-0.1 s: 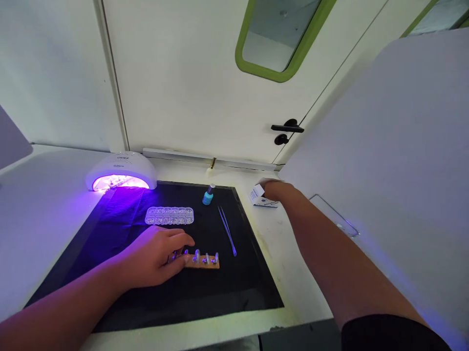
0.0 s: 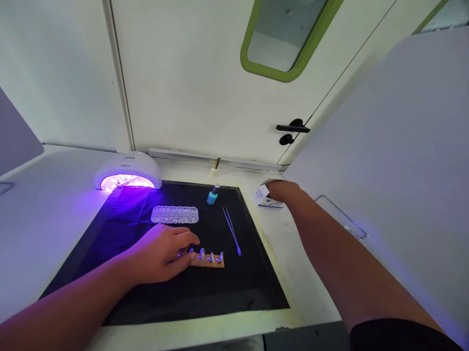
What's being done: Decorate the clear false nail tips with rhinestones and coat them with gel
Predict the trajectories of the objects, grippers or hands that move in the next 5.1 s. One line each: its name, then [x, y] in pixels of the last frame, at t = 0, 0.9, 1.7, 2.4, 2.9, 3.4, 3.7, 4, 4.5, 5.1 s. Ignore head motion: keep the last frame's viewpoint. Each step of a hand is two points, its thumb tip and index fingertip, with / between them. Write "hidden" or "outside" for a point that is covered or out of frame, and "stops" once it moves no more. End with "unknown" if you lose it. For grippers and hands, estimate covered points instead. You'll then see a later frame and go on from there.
white alcohol pad packet: hidden hidden [199, 265] [190, 282] [198, 254] [199, 264] [193, 282] [192, 284] [195, 272] [191, 264]
left hand: [193, 252]/[198, 248] [192, 242]/[199, 234] [195, 243]/[188, 257] [196, 260]/[181, 276] [190, 236]/[179, 256] [194, 240]/[191, 255] [191, 255]/[177, 270] [195, 257]/[180, 272] [197, 250]/[183, 273] [184, 243]/[177, 267]

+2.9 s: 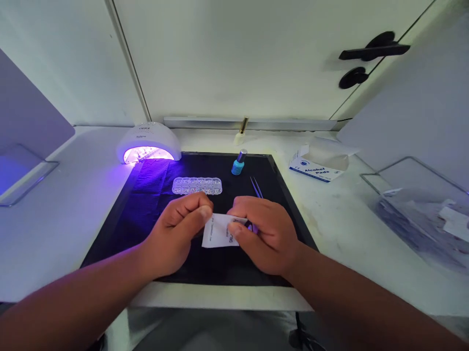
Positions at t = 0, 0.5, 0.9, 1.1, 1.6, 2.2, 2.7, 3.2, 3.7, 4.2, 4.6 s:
white alcohol pad packet: [223, 231] [225, 242] [219, 259] [217, 262] [221, 249] [215, 241] [217, 241] [217, 258] [218, 252] [229, 247] [228, 260]
left hand: [213, 210]/[201, 231] [218, 215]/[215, 230] [215, 231]/[200, 245] [220, 234]/[203, 248] [222, 226]/[207, 249] [206, 218]/[200, 242] [210, 216]/[200, 238] [227, 230]/[206, 247] [219, 225]/[200, 250] unknown
right hand: [229, 223]/[242, 240] [225, 223]/[249, 236] [218, 235]/[246, 246] [222, 237]/[248, 259] [223, 240]/[231, 253] [226, 237]/[226, 248] [228, 235]/[233, 253] [223, 238]/[242, 248] [227, 243]/[257, 264] [256, 249]/[259, 270] [237, 268]/[239, 253]

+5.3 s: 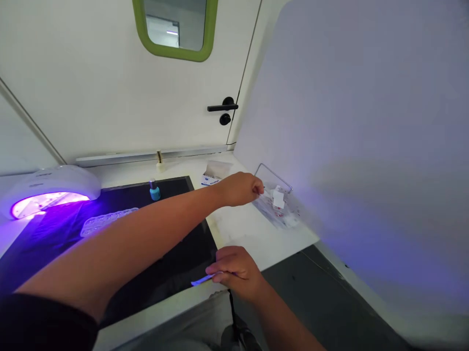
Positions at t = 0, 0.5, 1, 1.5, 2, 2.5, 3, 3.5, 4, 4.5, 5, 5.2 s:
white alcohol pad packet: [204, 280] [207, 254] [119, 232] [122, 239] [125, 243] [132, 251] [132, 245] [128, 250] [135, 251] [134, 262] [129, 263] [126, 266]
left hand: [264, 199]/[263, 197] [221, 179]/[234, 170] [100, 243]/[108, 226] [104, 245]/[108, 226] [105, 244]/[110, 231] [101, 251]/[114, 243] [100, 250]/[111, 245] [109, 254]/[110, 255] [106, 268]/[122, 256] [110, 258]/[118, 263] [105, 255]/[102, 270] [104, 258]/[99, 273]
right hand: [213, 280]/[204, 274] [211, 254]/[201, 258] [120, 226]/[138, 237] [116, 237]/[134, 242] [117, 244]/[131, 239] [116, 252]/[130, 246] [115, 248]/[143, 244] [113, 250]/[144, 244] [119, 228]/[147, 239] [102, 238]/[137, 247] [120, 245]/[132, 252] [114, 247]/[135, 252]

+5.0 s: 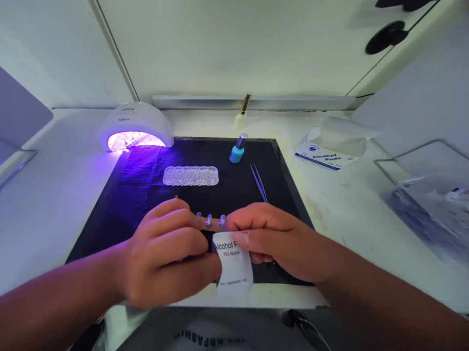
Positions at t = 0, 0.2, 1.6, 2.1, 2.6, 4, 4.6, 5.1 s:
wooden stand with false nail tips: [211, 223] [211, 223] [211, 223] [211, 223] [211, 223] [174, 218] stops
white alcohol pad packet: [233, 260] [231, 264] outside outside outside outside hidden hidden
small white alcohol wipe: hidden hidden [197, 196] [191, 205] [193, 202] [177, 173] [184, 185] [195, 186]
left hand: [215, 250]/[208, 266] [216, 256]/[207, 270] [193, 199]/[192, 184] [182, 203]/[184, 200] [192, 203]/[187, 206] [171, 166]/[170, 166] [178, 181]/[182, 183] [190, 189]/[192, 184]
right hand: [229, 237]/[246, 254] [223, 239]/[251, 256] outside unknown

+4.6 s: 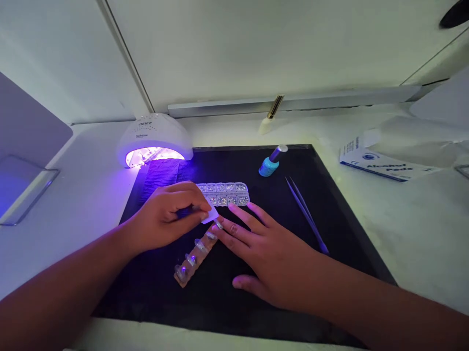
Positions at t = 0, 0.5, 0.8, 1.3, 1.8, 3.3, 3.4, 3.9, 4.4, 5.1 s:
small white alcohol wipe: [210, 214] [226, 222] [222, 221] [219, 220] [220, 222] [218, 220] [219, 222] [217, 222] [220, 224] [216, 218]
left hand: [203, 210]/[207, 212] [220, 223]/[223, 220] [221, 226]/[224, 228] [218, 224]/[223, 226] [220, 227]/[221, 231] [212, 225]/[218, 225] [214, 225]/[223, 223] [210, 224]/[218, 224] [214, 226]/[221, 227] [204, 217]/[212, 219]

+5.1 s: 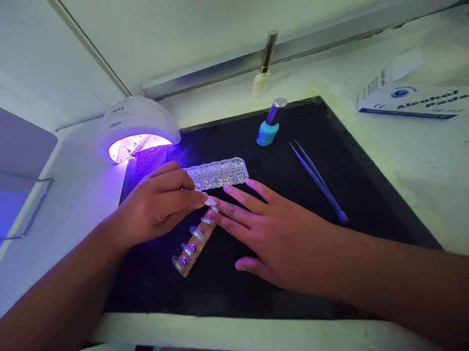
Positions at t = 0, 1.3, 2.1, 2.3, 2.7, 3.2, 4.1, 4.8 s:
small white alcohol wipe: [210, 201] [210, 214] [209, 215] [205, 213] [191, 212] [201, 231] [198, 227] [204, 229]
left hand: [197, 202]/[206, 203] [204, 221]/[207, 225] [202, 224]/[203, 227] [200, 219]/[199, 226] [179, 214]/[186, 218] [192, 238]/[197, 244] [191, 233]/[193, 236] [195, 238]/[198, 243]
right hand: [230, 260]/[209, 215] [220, 266]/[206, 222] [220, 268]/[206, 220] [220, 266]/[205, 221] [225, 269]/[205, 221] [220, 284]/[209, 239] [212, 284]/[201, 237] [212, 285]/[201, 237]

